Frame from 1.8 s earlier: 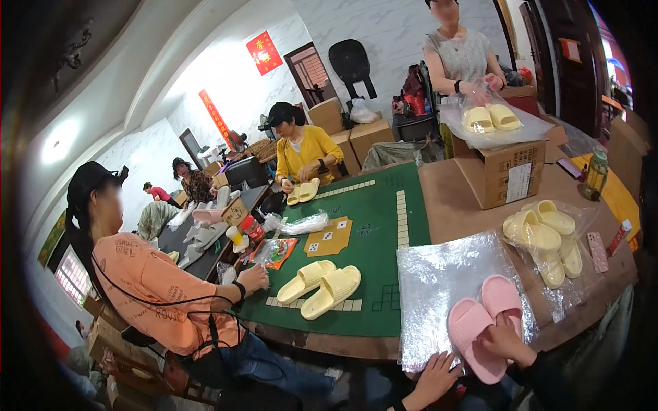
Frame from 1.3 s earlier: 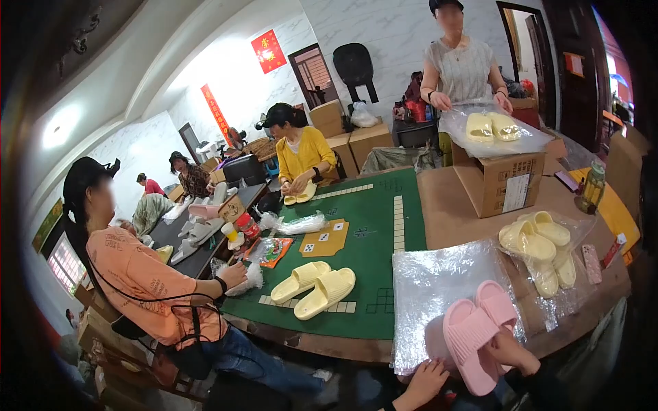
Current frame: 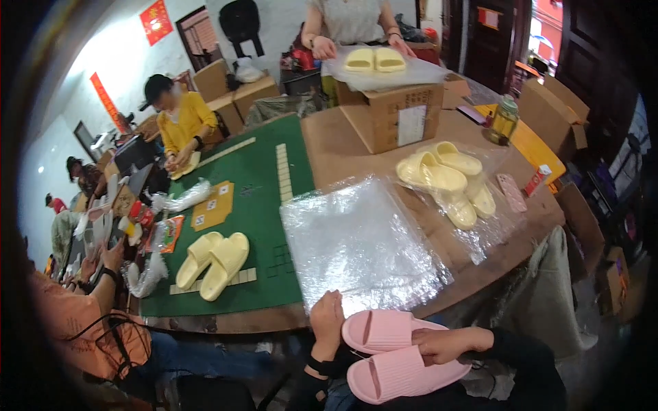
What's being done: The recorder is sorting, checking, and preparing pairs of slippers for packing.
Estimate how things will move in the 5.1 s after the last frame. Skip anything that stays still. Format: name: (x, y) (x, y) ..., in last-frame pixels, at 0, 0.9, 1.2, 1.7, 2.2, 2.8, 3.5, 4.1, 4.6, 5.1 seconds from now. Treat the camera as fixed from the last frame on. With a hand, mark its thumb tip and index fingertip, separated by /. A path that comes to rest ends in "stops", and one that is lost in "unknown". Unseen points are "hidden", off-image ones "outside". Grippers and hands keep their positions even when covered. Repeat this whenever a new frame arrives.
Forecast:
pair of pink slippers: (401, 357) (412, 306) (412, 291) (417, 269) (409, 274) (394, 267) (386, 259) (385, 260) (382, 260) (378, 262)
left hand: (339, 297)/(337, 297) (343, 303)/(344, 294) (374, 309)/(376, 298) (399, 324)/(408, 312) (374, 313)/(347, 293) (371, 307)/(375, 297) (371, 306)/(374, 302) (365, 307)/(370, 300) (377, 313)/(379, 304) (373, 309)/(377, 305)
right hand: (417, 363)/(406, 360) (426, 321)/(411, 311) (426, 306)/(410, 293) (426, 300)/(424, 292) (409, 289)/(414, 281) (390, 285)/(396, 268) (390, 321)/(386, 290) (403, 328)/(394, 289) (404, 327)/(395, 289) (399, 325)/(392, 294)

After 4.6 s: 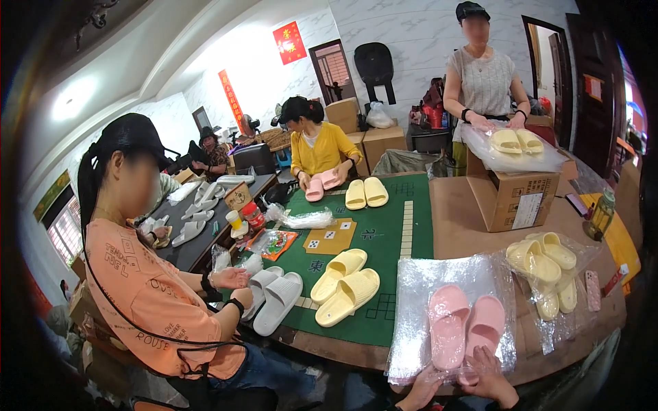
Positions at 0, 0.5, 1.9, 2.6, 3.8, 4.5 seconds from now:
pair of pink slippers: (466, 329) (462, 330) (457, 322) (458, 319) stops
left hand: (443, 375)/(448, 367) (441, 370)/(447, 367) (435, 367)/(443, 363) (437, 371)/(444, 362) (434, 362)/(439, 361) (438, 364)/(445, 363)
right hand: (459, 394)/(468, 357) (457, 390)/(464, 362) (450, 371)/(459, 356) (455, 360)/(462, 353) (442, 375)/(442, 370) (443, 372)/(442, 358)

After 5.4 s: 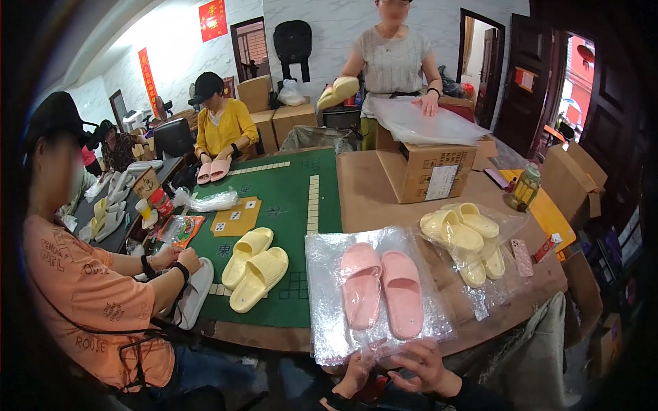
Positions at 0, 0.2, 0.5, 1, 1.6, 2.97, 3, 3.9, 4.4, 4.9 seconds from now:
pair of pink slippers: (381, 289) (381, 289) (380, 295) (396, 298) (437, 244) (469, 213) stops
clear plastic bag: (376, 293) (373, 295) (375, 295) (388, 299) (449, 248) (473, 225) stops
left hand: (375, 349)/(384, 342) (371, 352)/(379, 347) (381, 357)/(387, 352) (373, 362)/(378, 349) (382, 366)/(383, 351) unknown
right hand: (388, 381)/(388, 362) (384, 364)/(389, 322) (392, 353)/(390, 320) (416, 330)/(409, 314) (481, 271)/(485, 257) (420, 318)/(419, 301) (416, 322)/(414, 305) (380, 345)/(373, 325) (374, 352)/(365, 333) (374, 354)/(365, 335)

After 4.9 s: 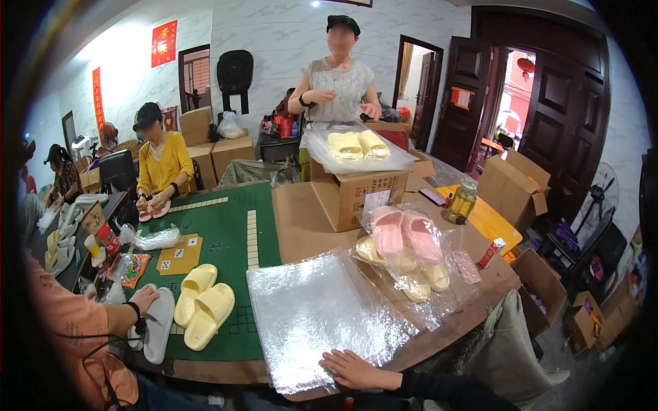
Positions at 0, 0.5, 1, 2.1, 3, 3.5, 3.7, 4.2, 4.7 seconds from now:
pair of yellow slippers: (204, 305) (204, 305) (204, 305) (210, 297) (221, 291) (227, 292) (223, 288) (277, 298) (311, 323)
right hand: (335, 377)/(321, 360) (337, 378)/(323, 360) (335, 380)/(324, 366) (323, 377)/(314, 361) (324, 374)/(316, 359) (327, 374)/(320, 358) (326, 373)/(318, 357) (325, 373)/(317, 359) (325, 363)/(319, 353)

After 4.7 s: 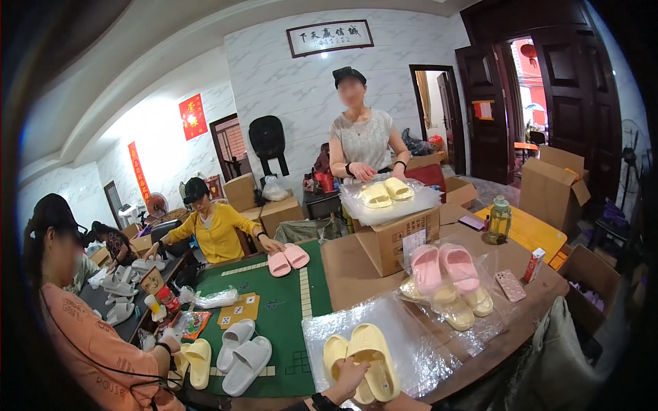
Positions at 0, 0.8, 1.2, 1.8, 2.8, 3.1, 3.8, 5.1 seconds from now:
pair of yellow slippers: (361, 362) (361, 355) (366, 357) (361, 354) (346, 370) (352, 365) (347, 368) (360, 351)
left hand: (368, 363)/(365, 359) (371, 358)/(366, 352) (376, 365)/(371, 359) (377, 366)/(369, 350) (375, 392)/(372, 373) (347, 399)/(324, 375) (330, 397)/(325, 391) (371, 367)/(383, 366)
right hand: (375, 397)/(370, 388) (370, 403)/(363, 391) (381, 410)/(375, 396) (383, 410)/(375, 396) (375, 409)/(364, 394) (379, 407)/(366, 390) (382, 408)/(381, 380) outside/(373, 403)

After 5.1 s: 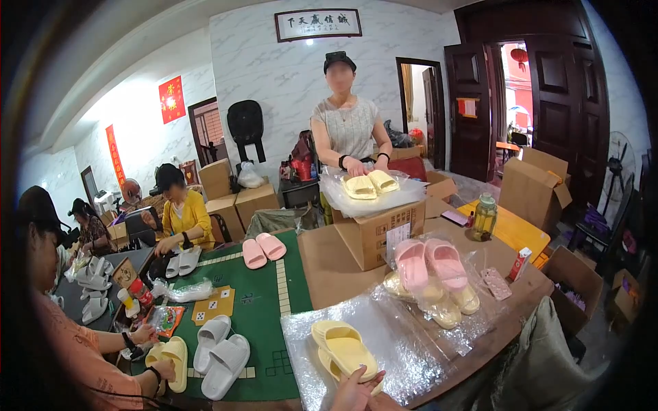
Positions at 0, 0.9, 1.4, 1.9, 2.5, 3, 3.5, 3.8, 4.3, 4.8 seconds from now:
pair of yellow slippers: (344, 352) (370, 348) (369, 345) (371, 351) (369, 352) (373, 357) (412, 409) outside outside outside
left hand: (358, 370)/(371, 368) (360, 408)/(346, 395) (367, 401)/(356, 390) (373, 401)/(355, 387) outside/(365, 396) outside/(370, 401) (370, 407)/(364, 392) outside/(364, 392) outside/(367, 398) (350, 395)/(349, 396)
right hand: outside/(360, 405) (391, 371)/(398, 347) (398, 348)/(402, 329) (399, 344)/(401, 331) (356, 362)/(354, 353) (384, 364)/(384, 355) outside/(415, 401) outside outside outside

